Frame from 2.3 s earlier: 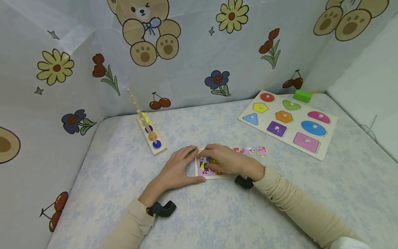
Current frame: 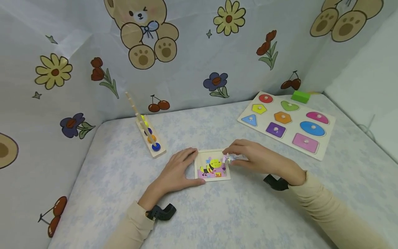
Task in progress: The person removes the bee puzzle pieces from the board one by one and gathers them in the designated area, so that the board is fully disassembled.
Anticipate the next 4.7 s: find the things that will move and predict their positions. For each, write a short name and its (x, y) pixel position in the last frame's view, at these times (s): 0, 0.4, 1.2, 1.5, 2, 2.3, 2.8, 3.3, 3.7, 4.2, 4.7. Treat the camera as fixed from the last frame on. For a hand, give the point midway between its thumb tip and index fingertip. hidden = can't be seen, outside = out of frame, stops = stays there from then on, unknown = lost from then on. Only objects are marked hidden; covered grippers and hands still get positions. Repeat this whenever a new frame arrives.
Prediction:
pink jigsaw piece with bee tail and wing tip: (228, 160) (235, 159) (236, 166) (236, 166) (236, 167) (236, 167) (236, 167) hidden hidden hidden hidden
right hand: (230, 160) (237, 160) (238, 168) (238, 168) (238, 165) (236, 164) (228, 163) (221, 162) (216, 164) (214, 166) (213, 166)

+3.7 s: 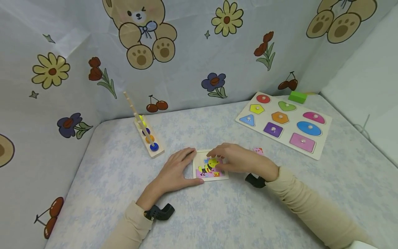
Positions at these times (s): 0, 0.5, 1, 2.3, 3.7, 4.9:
jigsaw piece with striped bee body and blue wing: (208, 164) (208, 164) (209, 164) (208, 164) (211, 163) (232, 163)
right hand: (214, 164) (212, 165) (211, 166) (211, 166) (213, 163) (233, 164)

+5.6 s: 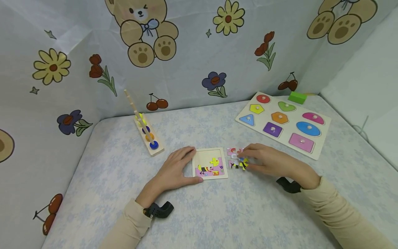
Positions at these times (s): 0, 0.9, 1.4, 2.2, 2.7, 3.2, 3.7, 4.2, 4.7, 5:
right hand: (245, 165) (249, 167) (246, 165) (231, 159) (223, 161) (218, 163) stops

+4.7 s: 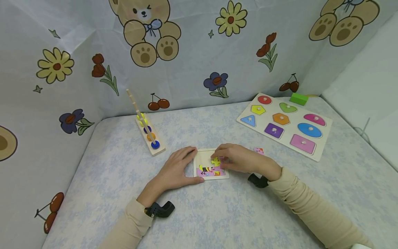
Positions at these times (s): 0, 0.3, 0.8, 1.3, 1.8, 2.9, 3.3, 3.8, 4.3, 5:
pink jigsaw piece with yellow bee face: (218, 163) (218, 162) (218, 161) (219, 160) (220, 160) (217, 163) (222, 164) (235, 165) (245, 164) (256, 164)
right hand: (218, 164) (218, 164) (219, 163) (220, 162) (221, 164) (219, 165) (225, 165) (237, 167) (247, 165) (259, 167)

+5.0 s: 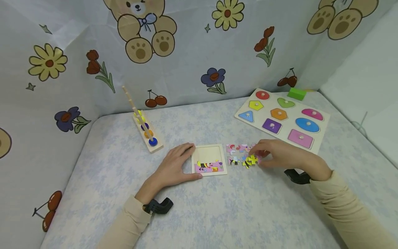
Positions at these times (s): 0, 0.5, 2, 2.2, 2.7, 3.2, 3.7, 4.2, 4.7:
right hand: (257, 163) (261, 163) (243, 147) (235, 149) (218, 156) (208, 161) (201, 165) (201, 167) (199, 168)

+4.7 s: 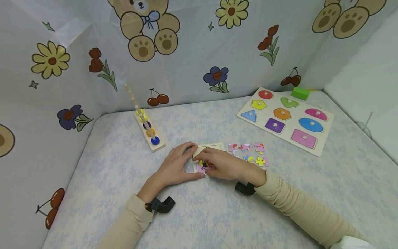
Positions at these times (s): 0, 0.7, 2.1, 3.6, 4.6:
pink corner jigsaw piece with bee legs: (201, 167) (201, 167) (202, 166) (212, 161) (231, 167)
right hand: (201, 167) (201, 167) (204, 165) (215, 159) (233, 167)

